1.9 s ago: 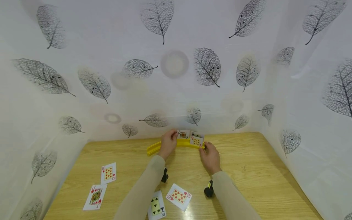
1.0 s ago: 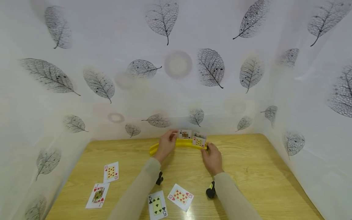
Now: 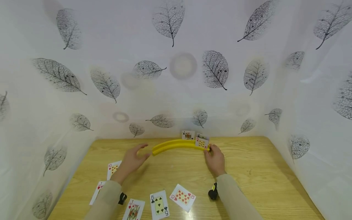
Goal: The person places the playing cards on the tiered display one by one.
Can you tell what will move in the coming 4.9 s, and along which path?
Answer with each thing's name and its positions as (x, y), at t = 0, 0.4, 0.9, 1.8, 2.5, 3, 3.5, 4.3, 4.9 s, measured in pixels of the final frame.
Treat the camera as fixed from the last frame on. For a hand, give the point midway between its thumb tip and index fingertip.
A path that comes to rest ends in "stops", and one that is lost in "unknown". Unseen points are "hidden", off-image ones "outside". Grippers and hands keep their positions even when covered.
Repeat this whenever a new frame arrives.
ten of diamonds card: (113, 169) (113, 169) (113, 169) (114, 170) (114, 170) (115, 170) (114, 170) (121, 163) (132, 154)
left hand: (149, 149) (129, 156) (113, 164) (109, 170) (110, 171) (110, 171) (109, 168) (112, 159) (124, 150)

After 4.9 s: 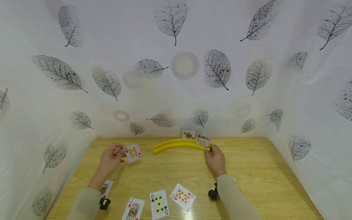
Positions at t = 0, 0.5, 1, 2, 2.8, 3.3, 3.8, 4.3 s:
ten of diamonds card: (133, 153) (148, 146) (161, 142) (179, 140) (187, 140) stops
left hand: (125, 149) (140, 144) (156, 140) (175, 137) (184, 138) stops

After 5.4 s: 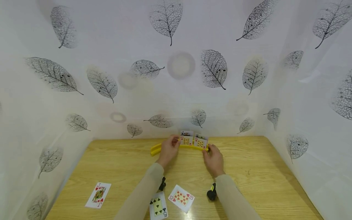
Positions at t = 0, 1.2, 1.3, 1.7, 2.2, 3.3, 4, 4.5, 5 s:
jack of hearts card: (98, 195) (98, 195) (98, 195) (98, 195) (98, 195) (98, 195) (104, 190) stops
left hand: (180, 140) (157, 149) (154, 151) (136, 157) (115, 167) (99, 188) (104, 184) stops

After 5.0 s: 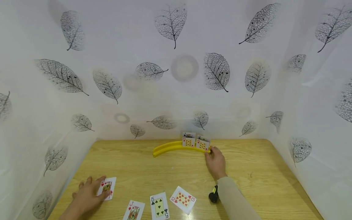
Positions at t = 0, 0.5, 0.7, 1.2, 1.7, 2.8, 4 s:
jack of hearts card: (107, 188) (107, 188) (107, 188) (107, 188) (111, 185) (132, 163) (153, 145)
left hand: (107, 183) (106, 184) (106, 184) (105, 183) (106, 179) (126, 160) (148, 144)

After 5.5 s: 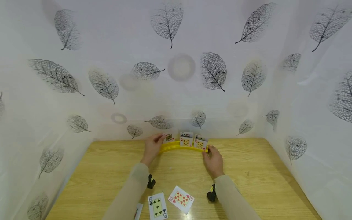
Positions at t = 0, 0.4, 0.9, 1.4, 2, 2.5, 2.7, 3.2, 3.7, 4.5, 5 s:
left hand: (165, 136) (166, 136) (166, 137) (166, 137) (166, 137) (167, 137) (166, 137) (161, 140) (151, 146) (139, 175) (132, 200)

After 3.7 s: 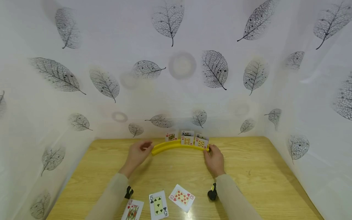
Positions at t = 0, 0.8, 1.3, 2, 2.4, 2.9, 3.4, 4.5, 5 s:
jack of diamonds card: (132, 211) (132, 211) (132, 211) (131, 210) (132, 207) (132, 205) (131, 204) stops
left hand: (152, 145) (140, 174) (133, 198) (131, 203) (132, 201) (131, 202) (130, 201) (130, 200) (129, 197)

